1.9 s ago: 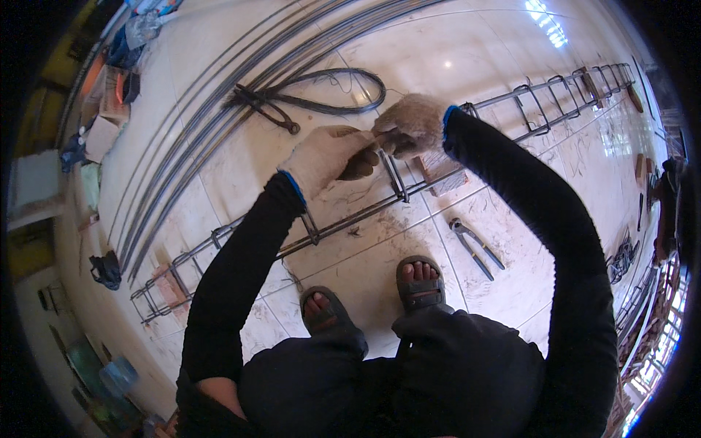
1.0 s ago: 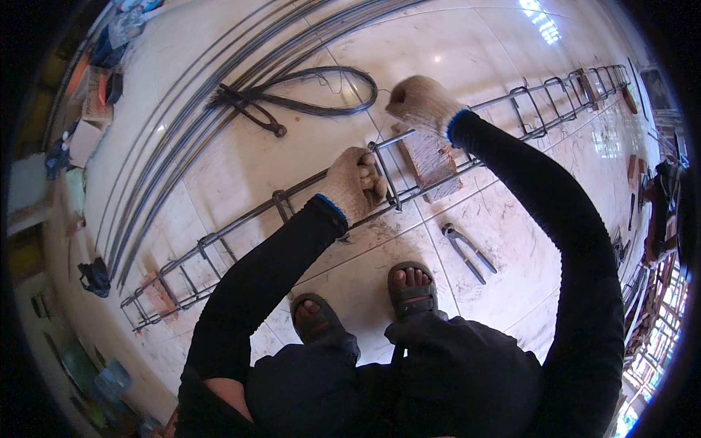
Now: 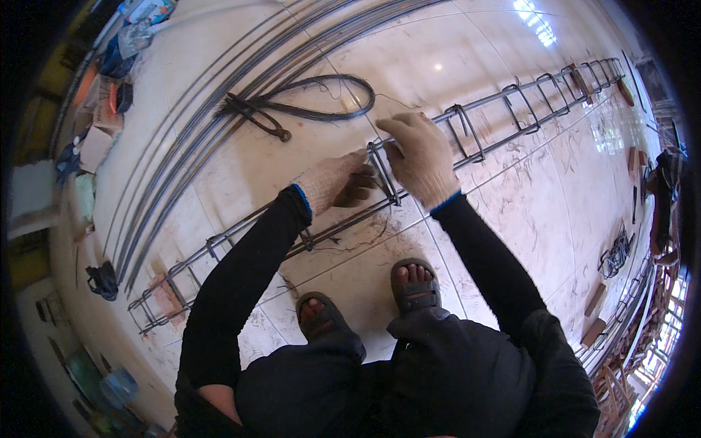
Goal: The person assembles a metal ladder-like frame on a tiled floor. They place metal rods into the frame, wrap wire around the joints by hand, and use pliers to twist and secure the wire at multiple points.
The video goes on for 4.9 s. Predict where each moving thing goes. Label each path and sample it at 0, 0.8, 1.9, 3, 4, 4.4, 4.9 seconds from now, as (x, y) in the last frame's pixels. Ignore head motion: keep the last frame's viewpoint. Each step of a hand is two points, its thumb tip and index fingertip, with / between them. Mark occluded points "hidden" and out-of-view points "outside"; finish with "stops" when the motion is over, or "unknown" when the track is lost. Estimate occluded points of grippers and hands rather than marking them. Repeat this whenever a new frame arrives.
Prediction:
steel tying pliers: (465, 237) (463, 231) (414, 134) (391, 133) (386, 140) (390, 141) (387, 133)
left hand: (361, 149)/(366, 171) (352, 166)/(362, 185) (383, 208)/(376, 210) (357, 195)/(343, 181) (426, 110)/(463, 123) (462, 105)/(486, 110) (491, 181)/(491, 177)
right hand: (386, 141)/(383, 132) (456, 239)/(466, 226) (455, 138)/(446, 129) (419, 122)/(429, 121) (419, 137)/(421, 141) (435, 147)/(440, 118) (424, 106)/(414, 96)

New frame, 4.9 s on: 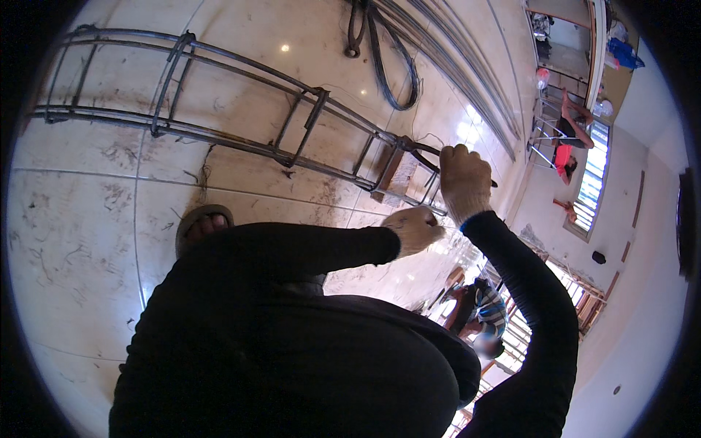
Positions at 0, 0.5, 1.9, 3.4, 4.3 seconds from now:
steel tying pliers: (429, 157) (426, 158) (450, 161) (457, 156) (443, 148)
left hand: (440, 233)/(430, 228) (405, 183)/(393, 174) (450, 169)/(441, 156) (452, 163)/(449, 149) (432, 154)/(430, 129)
right hand: (449, 165)/(452, 155) (435, 173)/(452, 175) (462, 174)/(468, 169) (473, 158)/(473, 155) (459, 159)/(467, 159)

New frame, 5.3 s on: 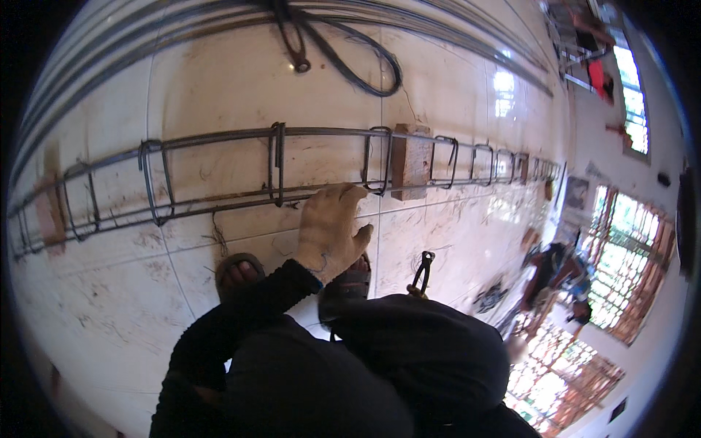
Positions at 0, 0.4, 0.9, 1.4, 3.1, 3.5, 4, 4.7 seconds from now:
steel tying pliers: (422, 276) (397, 273) stops
ladder-like rebar frame: (378, 161) (378, 161) (366, 159) (387, 218) (346, 169) (377, 129) (366, 127) (378, 130)
left hand: (364, 224)/(363, 190) (310, 223)/(312, 185) (299, 208)/(280, 192) (304, 260)/(272, 253) (197, 196)/(190, 229) (223, 136)/(211, 166) (275, 175)/(251, 172) (275, 174)/(257, 167)
right hand: (411, 288)/(407, 281) (383, 283)/(402, 278) (436, 176)/(420, 178) (458, 200)/(438, 204) (444, 145)/(456, 146) (461, 121)/(467, 119) (441, 146)/(449, 139) (448, 230)/(458, 222)

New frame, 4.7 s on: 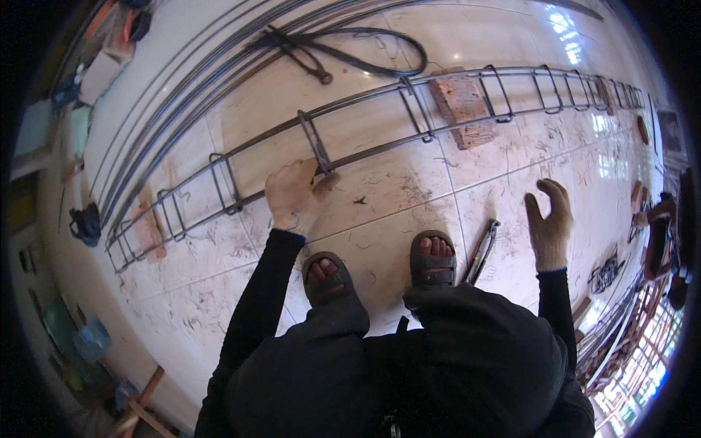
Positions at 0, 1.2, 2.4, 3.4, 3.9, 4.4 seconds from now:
thin tie wire: hidden (512, 229) (506, 182) (460, 170) (425, 186) (433, 188)
left hand: (336, 176)/(318, 175) (316, 208)/(326, 189) (453, 209)/(468, 189) (385, 202)/(371, 189) (378, 192)/(389, 208) (386, 214)/(376, 220)
right hand: (530, 196)/(539, 184) (504, 229)/(498, 226) (539, 159)/(529, 158) (516, 133)/(500, 126) (481, 141)/(462, 141) (480, 140)/(463, 140)

